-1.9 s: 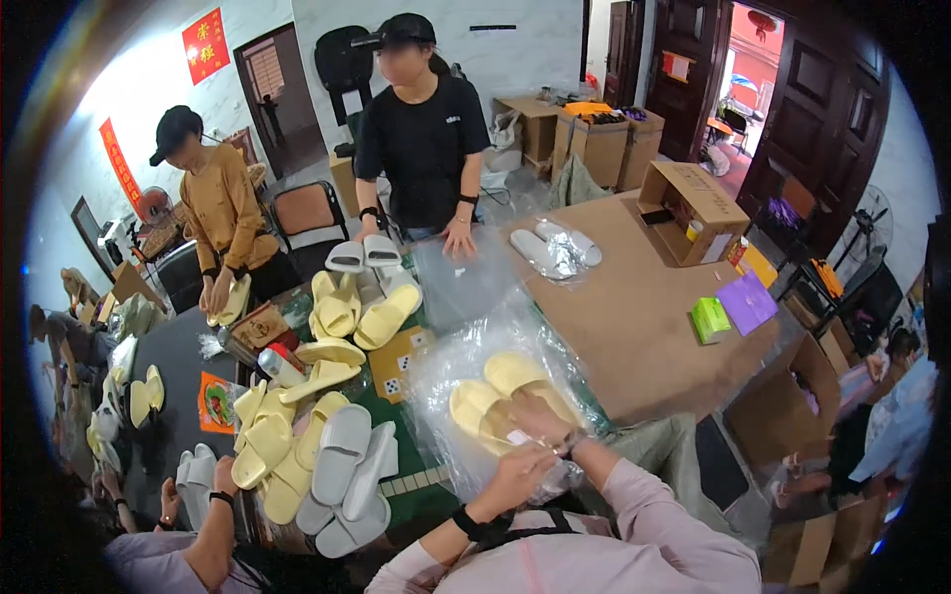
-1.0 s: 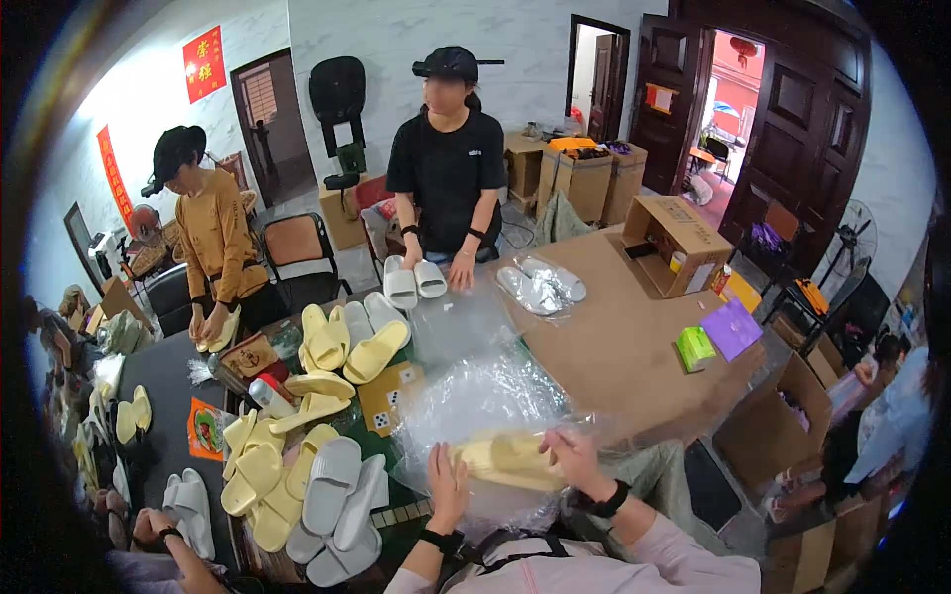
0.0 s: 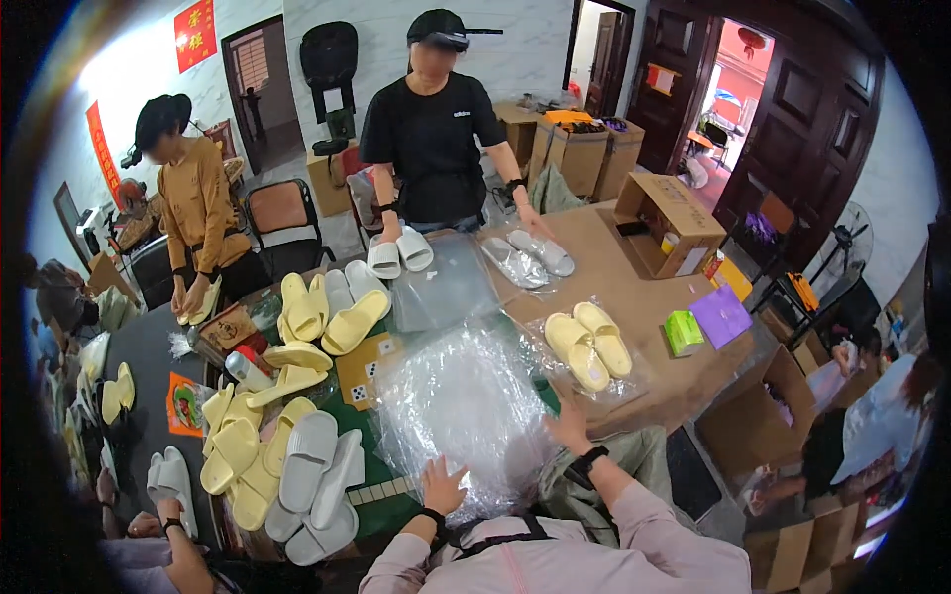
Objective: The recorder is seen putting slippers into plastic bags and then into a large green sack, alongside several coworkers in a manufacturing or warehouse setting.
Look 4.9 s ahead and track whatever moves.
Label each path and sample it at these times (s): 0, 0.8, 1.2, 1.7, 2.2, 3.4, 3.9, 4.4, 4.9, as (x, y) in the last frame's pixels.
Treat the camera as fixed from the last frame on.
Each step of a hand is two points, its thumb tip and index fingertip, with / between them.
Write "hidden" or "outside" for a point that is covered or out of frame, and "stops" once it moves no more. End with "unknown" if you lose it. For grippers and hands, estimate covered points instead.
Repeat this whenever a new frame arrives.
yellow slipper: hidden hidden hidden hidden hidden (234, 436) (236, 429) (398, 444) (407, 448)
yellow slipper: hidden hidden hidden hidden hidden hidden (248, 398) (382, 432) (453, 445)
left hand: (465, 489)/(465, 468) (432, 485)/(410, 481) (422, 472)/(419, 471) (416, 469)/(403, 452) (382, 468)/(359, 449) (236, 450)/(239, 459) (265, 463)/(262, 459) (416, 446)/(410, 442) (440, 466)/(420, 461)
right hand: (546, 416)/(559, 401) (521, 359)/(527, 341) (504, 407)/(504, 401) (446, 460)/(449, 451) (438, 468)/(433, 438) (443, 475)/(441, 453) (440, 479)/(444, 454) (444, 478)/(438, 454) (483, 449)/(477, 453)

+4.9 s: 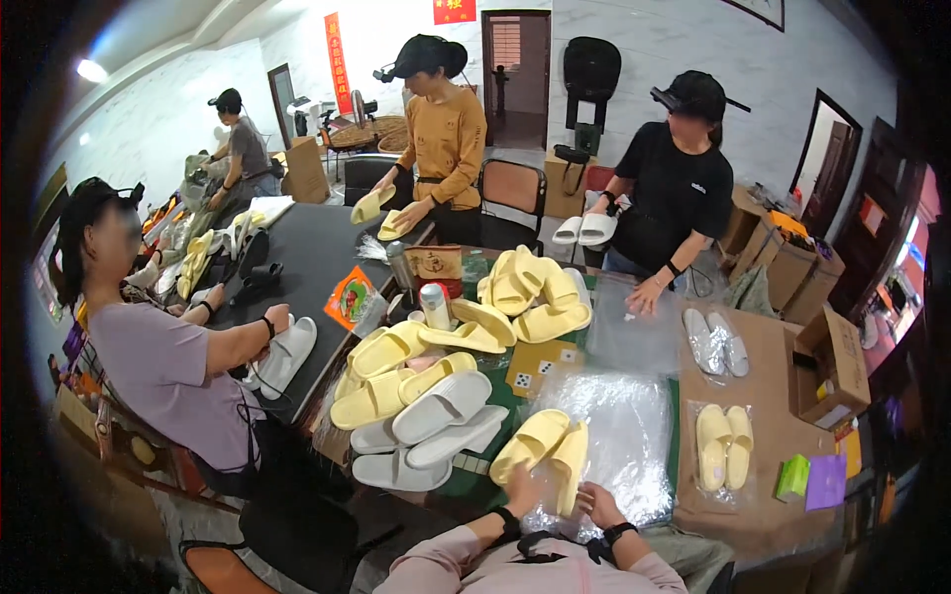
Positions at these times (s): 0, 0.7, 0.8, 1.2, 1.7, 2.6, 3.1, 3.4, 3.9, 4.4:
yellow slipper: (529, 447) (531, 445) (530, 445) (570, 440) (580, 461) (598, 477) (607, 493) (585, 496) (600, 491) (598, 493)
yellow slipper: (569, 466) (577, 465) (574, 465) (610, 455) (623, 458) (633, 462) (644, 475) (621, 476) (622, 467) (627, 473)
clear plastic bag: (606, 443) (606, 443) (606, 443) (606, 443) (606, 443) (606, 443) (606, 443) (606, 443) (587, 445) (583, 442)
left hand: (546, 477)/(531, 463) (516, 482)/(489, 459) (510, 475)/(485, 455) (560, 471)/(561, 472) (572, 512)/(569, 495) (554, 512)/(565, 501) (548, 518)/(556, 498) (543, 516)/(553, 496) (547, 494)/(551, 484) (554, 512)/(560, 491)
right hand: (589, 484)/(580, 484) (567, 487)/(577, 479) (572, 484)/(576, 477) (613, 473)/(620, 461) (598, 481)/(598, 471) (613, 491)/(613, 484) (624, 504)/(624, 499) (601, 506)/(599, 498) (617, 491)/(609, 488) (617, 493)/(611, 495)

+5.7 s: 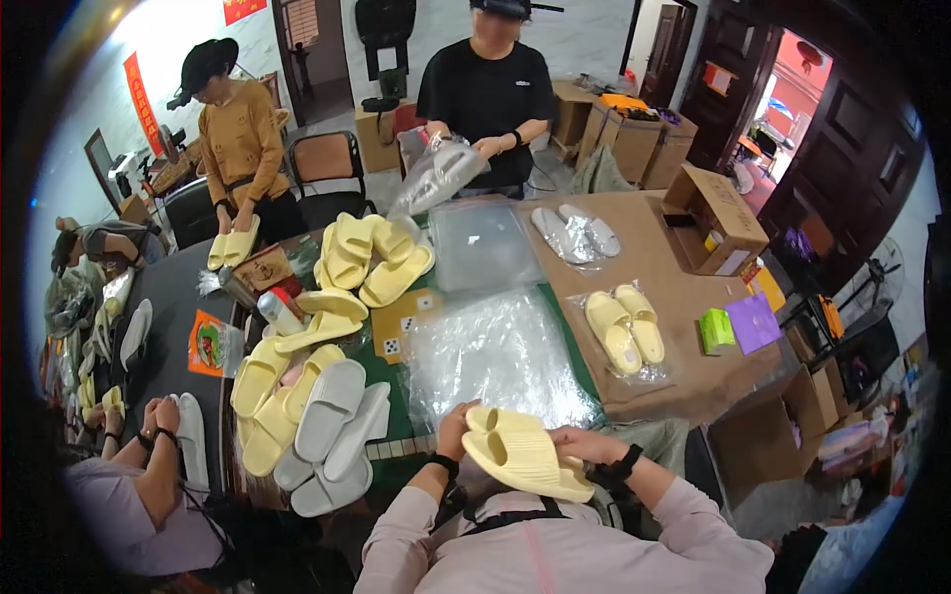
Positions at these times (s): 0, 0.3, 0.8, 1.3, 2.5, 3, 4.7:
yellow slipper: (523, 462) (541, 447) (515, 428) (483, 401) (535, 416) (638, 272) (606, 317)
yellow slipper: (513, 429) (566, 416) (554, 397) (536, 386) (549, 398) (670, 272) (640, 307)
clear plastic bag: (490, 389) (508, 384) (503, 389) (501, 391) (531, 413) (654, 275) (625, 316)
clear plastic bag: hidden hidden hidden hidden (534, 352) (534, 352) (495, 387)
left hand: (478, 418)/(479, 406) (492, 410)/(493, 400) (522, 420)/(525, 411) (541, 446)/(541, 438) (393, 476)/(392, 431) (404, 523)/(383, 480) (366, 468)/(347, 452)
right hand: (551, 455)/(532, 451) (553, 440)/(548, 438) (532, 437)/(534, 429) (510, 428)/(511, 408) (586, 359)/(577, 366) (653, 296)/(656, 294) (517, 395)/(523, 379)

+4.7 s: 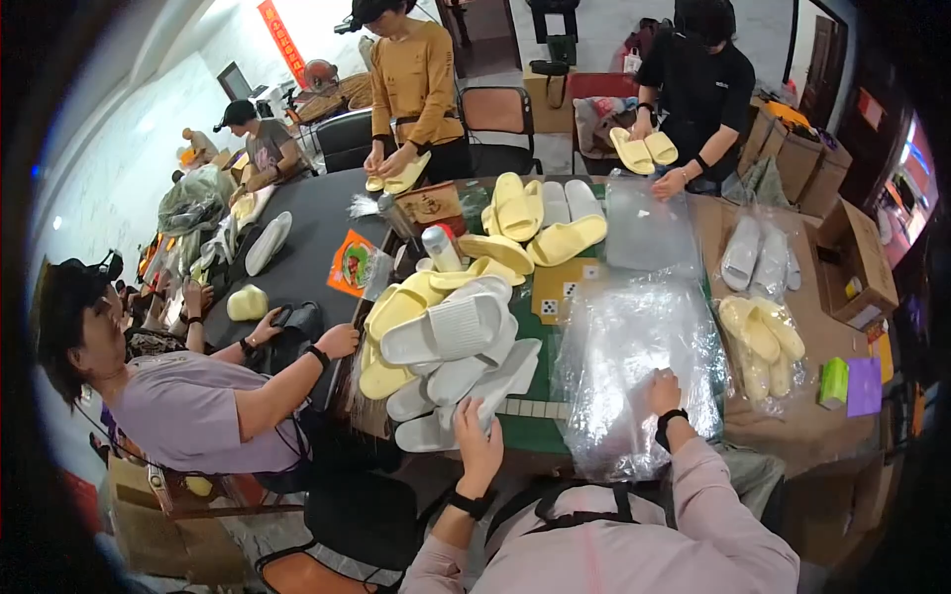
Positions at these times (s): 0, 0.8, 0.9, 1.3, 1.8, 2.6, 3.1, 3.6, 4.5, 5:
light grey slipper: (443, 330) (492, 339) (518, 345) (613, 369) (616, 401) (629, 388) (655, 379) (636, 369) (663, 382) (653, 381)
light grey slipper: (453, 347) (451, 323) (458, 328) (546, 368) (563, 375) (574, 384) (611, 381) (618, 409) (614, 384) (613, 380)
clear plastic bag: (636, 371) (640, 374) (640, 376) (655, 369) (652, 356) stops
left hand: (495, 420)/(482, 399) (498, 342)/(496, 338) (525, 352)/(528, 349) (610, 378)/(613, 369) (603, 389)/(599, 384) (563, 383)/(547, 378) (599, 381)/(602, 381) (649, 366)/(649, 372) (601, 402)/(591, 406) (589, 450)/(589, 416)
right hand: (650, 385)/(659, 371) (604, 433)/(611, 417) (602, 439)/(607, 422) (599, 441)/(602, 426) (617, 432)/(613, 425) (641, 407)/(642, 410) (666, 395)/(673, 394) (648, 401)/(653, 396) (674, 403)/(686, 395) (618, 396)/(620, 390)

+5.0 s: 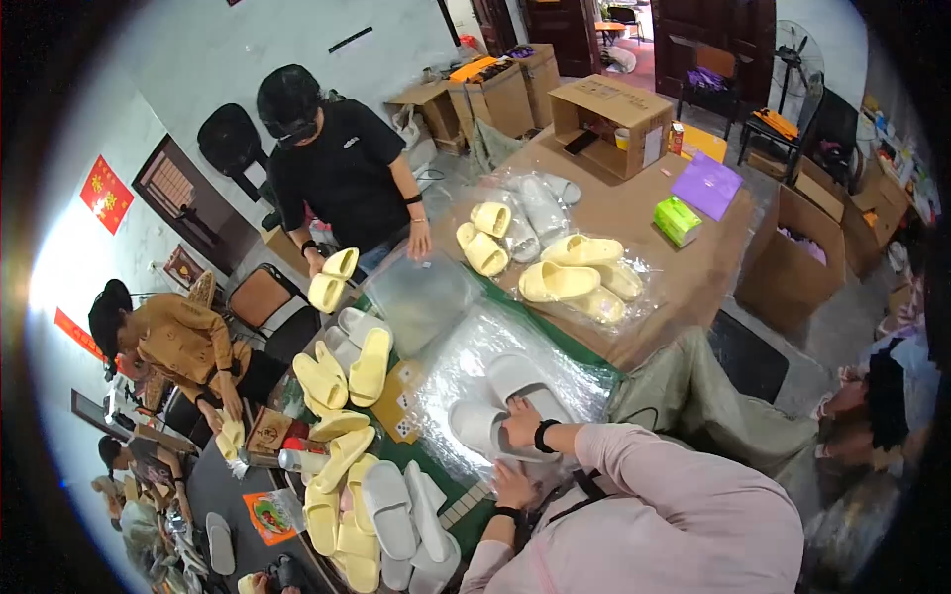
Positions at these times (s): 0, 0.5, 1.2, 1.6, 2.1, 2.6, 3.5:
light grey slipper: (529, 392) (500, 383) (547, 341) (538, 392) (509, 447) (559, 416) (529, 372)
light grey slipper: (493, 431) (503, 433) (539, 396) (560, 437) (551, 465) (553, 438) (507, 421)
clear plastic bag: (505, 389) (505, 389) (505, 389) (505, 389) (497, 385) (487, 393) (484, 408)
left hand: (542, 481)/(516, 460) (537, 484)/(515, 459) (529, 467)/(523, 442) (520, 474)/(510, 444) (493, 462)/(490, 453) (498, 421)/(492, 415) (524, 433)/(512, 410)
right hand: (513, 434)/(512, 426) (510, 428)/(503, 422) (563, 385)/(553, 376) (577, 419)/(563, 414) (550, 451)/(534, 447) (587, 410)/(572, 410) (553, 423)/(541, 412)

